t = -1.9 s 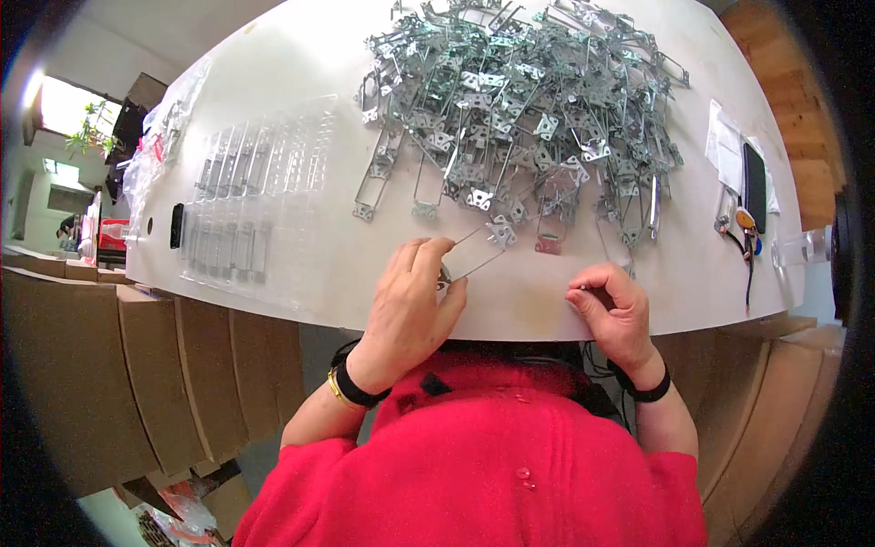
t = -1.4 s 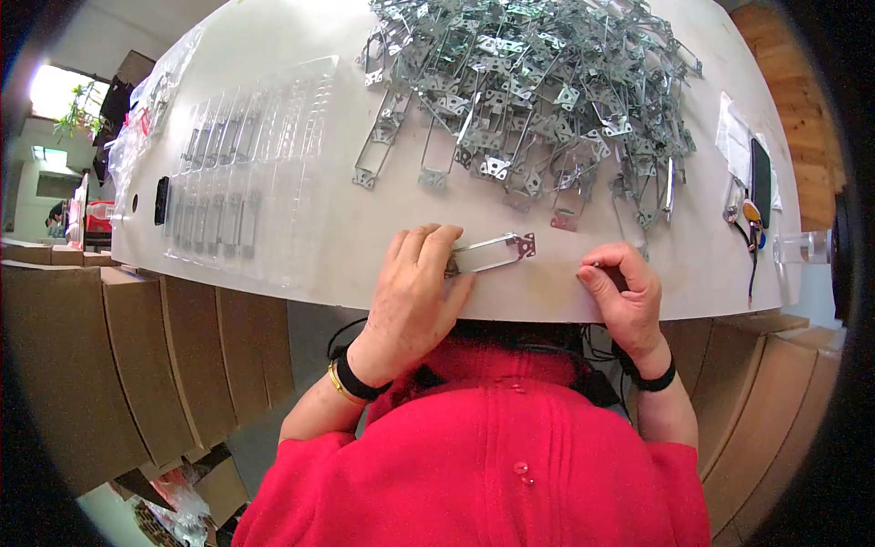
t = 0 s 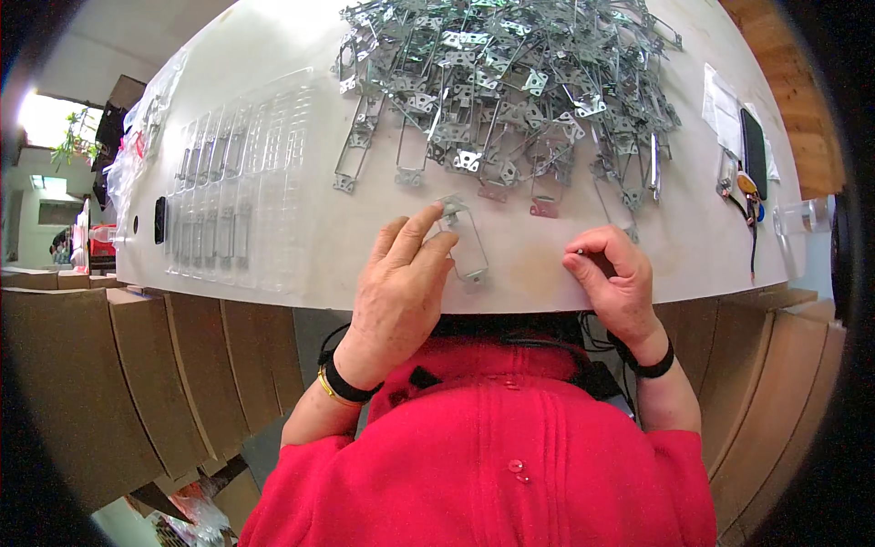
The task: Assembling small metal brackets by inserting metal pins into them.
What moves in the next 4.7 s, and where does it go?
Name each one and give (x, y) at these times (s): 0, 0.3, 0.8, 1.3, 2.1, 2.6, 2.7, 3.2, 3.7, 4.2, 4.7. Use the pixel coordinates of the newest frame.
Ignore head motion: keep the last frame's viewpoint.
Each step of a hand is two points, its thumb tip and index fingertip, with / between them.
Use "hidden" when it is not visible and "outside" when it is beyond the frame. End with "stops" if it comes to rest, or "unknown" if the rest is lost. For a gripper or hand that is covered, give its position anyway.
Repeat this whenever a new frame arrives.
silver metal wire bracket: (463, 242) (454, 250) (463, 247) (461, 215) (473, 229) (491, 254) stops
small metal pin: (581, 252) (584, 251) (584, 251) (582, 255) (576, 253) (558, 245) (556, 244) (546, 234) (540, 233) stops
left hand: (443, 263)/(454, 238) (460, 270)/(446, 235) (431, 248)/(430, 235) (449, 258)/(433, 216) (441, 257)/(435, 217) (455, 278)/(464, 237) stops
right hand: (565, 260)/(576, 252) (566, 260)/(577, 251) (566, 260)/(576, 249) (567, 264)/(575, 251) (568, 263)/(571, 247) (559, 249)/(561, 237) (557, 247)/(559, 235) (545, 237)/(551, 227) (541, 236)/(548, 225) stops

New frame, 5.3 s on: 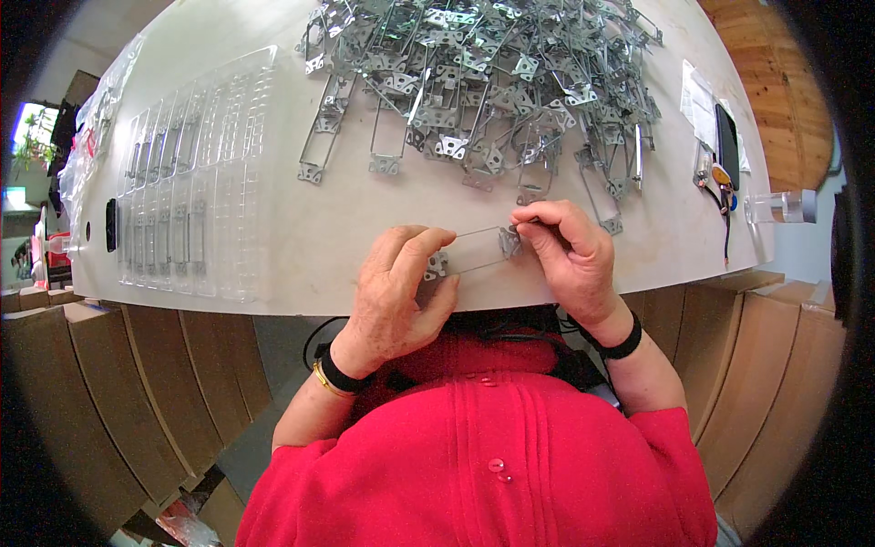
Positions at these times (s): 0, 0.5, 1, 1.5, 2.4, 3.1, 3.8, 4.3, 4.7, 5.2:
small metal pin: (520, 223) (521, 223) (528, 232) (524, 241) (522, 241) (519, 242) (529, 237) (527, 236) (519, 243) (500, 260)
right hand: (520, 230)/(523, 214) (521, 229)/(524, 214) (533, 233)/(533, 222) (526, 244)/(530, 231) (525, 249)/(527, 234) (523, 249)/(525, 235) (524, 248)/(532, 236) (523, 242)/(532, 232) (517, 250)/(525, 245) (501, 269)/(510, 261)

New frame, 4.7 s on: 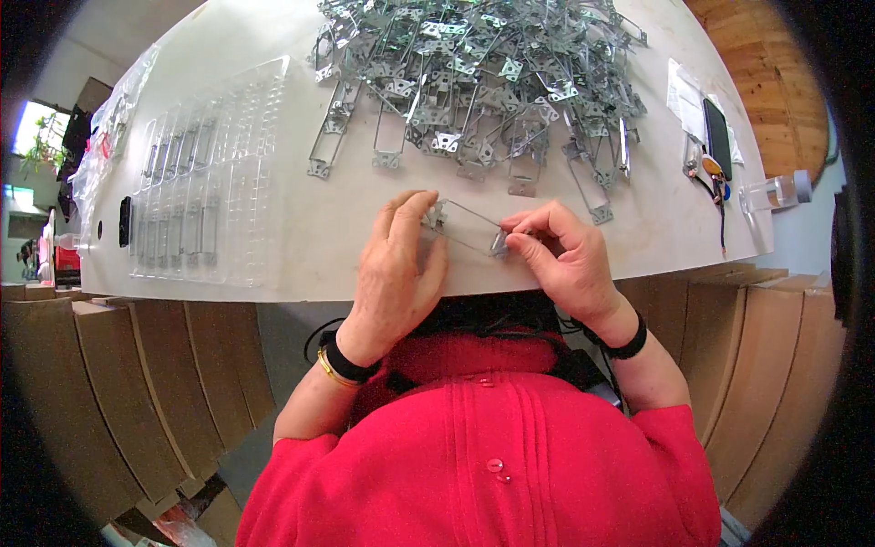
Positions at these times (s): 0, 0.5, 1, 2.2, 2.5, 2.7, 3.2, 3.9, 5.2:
silver metal wire bracket: (468, 228) (458, 232) (454, 223) (466, 246) (469, 250) (470, 250) (467, 246) stops
small metal pin: (513, 232) (495, 249) (492, 260) (526, 214) (516, 211) (511, 211) (508, 211) (514, 208) (517, 207)
left hand: (432, 239)/(432, 195) (438, 227)/(421, 190) (460, 233)/(439, 191) (469, 261)/(469, 217) (473, 263)/(472, 220) (473, 264)/(474, 221) (475, 260)/(465, 217) (468, 262)/(458, 219) (465, 260)/(459, 220)
right hand: (511, 239)/(518, 234) (497, 257)/(505, 250) (485, 270)/(490, 256) (528, 219)/(528, 202) (519, 215)/(518, 200) (514, 215)/(513, 199) (511, 215)/(508, 200) (514, 213)/(519, 198) (519, 207)/(523, 197)

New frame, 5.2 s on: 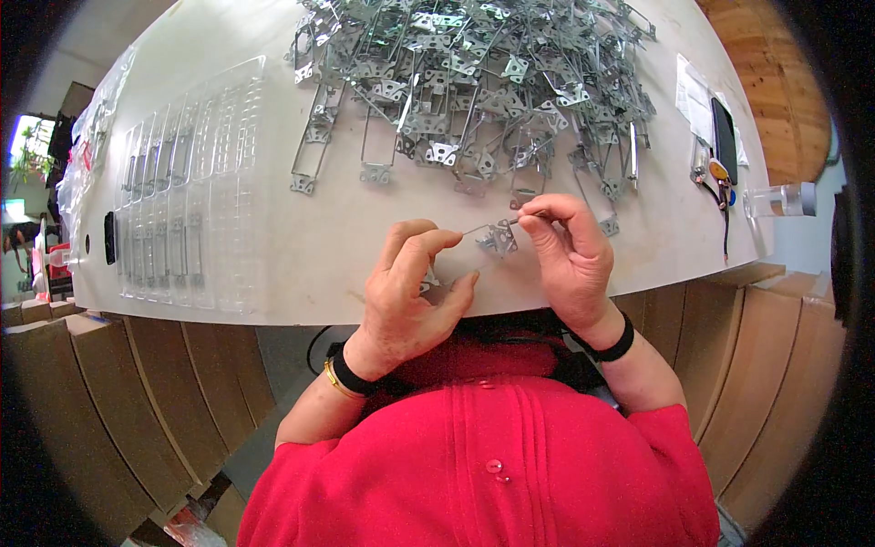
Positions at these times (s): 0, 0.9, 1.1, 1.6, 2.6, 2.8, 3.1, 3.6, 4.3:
silver metal wire bracket: (463, 257) (456, 248) (455, 248) (456, 247) (459, 248) (458, 243) (464, 241) (483, 237) (511, 273)
left hand: (463, 275)/(457, 236) (457, 268)/(445, 228) (458, 268)/(444, 230) (455, 267)/(443, 229) (456, 268)/(446, 230) (450, 263)/(446, 224) (463, 257)/(460, 214) (479, 253)/(480, 209) (494, 274)/(505, 271)
right hand: (522, 221)/(525, 210) (512, 235)/(518, 221) (512, 237)/(517, 222) (510, 237)/(514, 221) (514, 236)/(522, 223) (516, 228)/(523, 216) (507, 234)/(515, 219) (509, 232)/(517, 219) (534, 214)/(537, 201)

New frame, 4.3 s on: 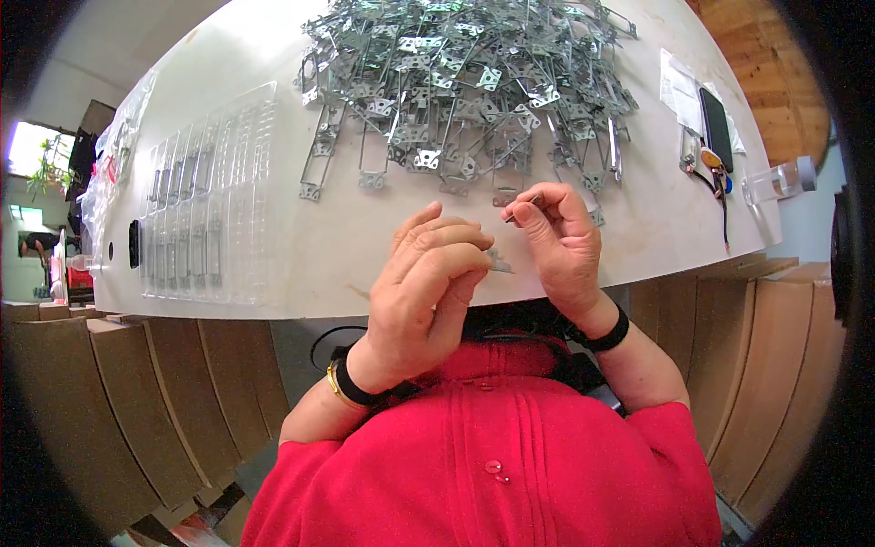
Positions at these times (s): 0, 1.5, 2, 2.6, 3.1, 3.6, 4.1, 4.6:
silver metal wire bracket: (489, 260) (410, 252) (432, 254) (433, 252) (434, 253) (427, 255) (288, 230) (173, 264)
left hand: (475, 263)/(482, 257) (372, 251)/(371, 233) (398, 258)/(394, 250) (401, 261)/(397, 246) (410, 266)/(401, 239) (401, 262)/(395, 250) (280, 252)/(268, 246) (183, 276)/(180, 281)

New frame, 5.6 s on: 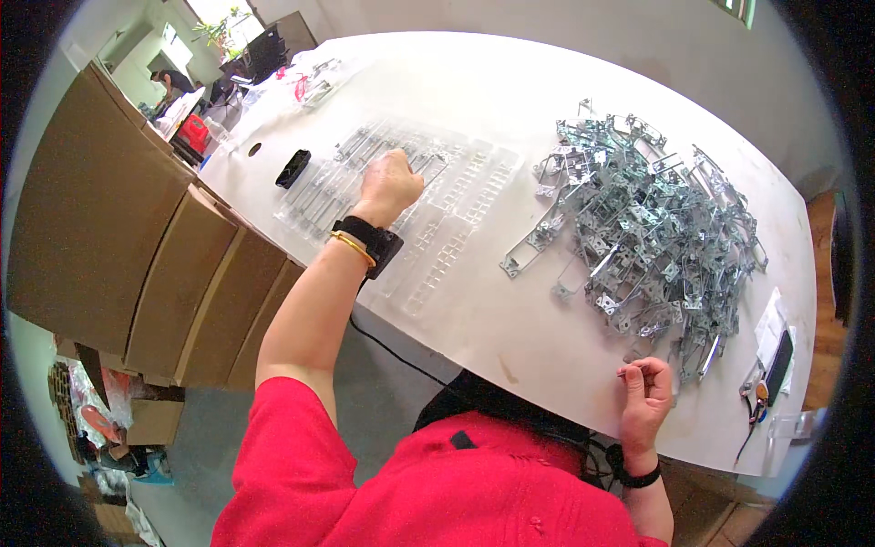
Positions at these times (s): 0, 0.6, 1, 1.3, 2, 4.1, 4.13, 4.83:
left hand: (415, 177)/(404, 176) (416, 176)/(409, 172) (422, 175)/(416, 172) (403, 167)/(402, 165) (331, 265)/(320, 256) (436, 314)/(415, 274) (440, 315)/(420, 275) (506, 286)/(518, 263)

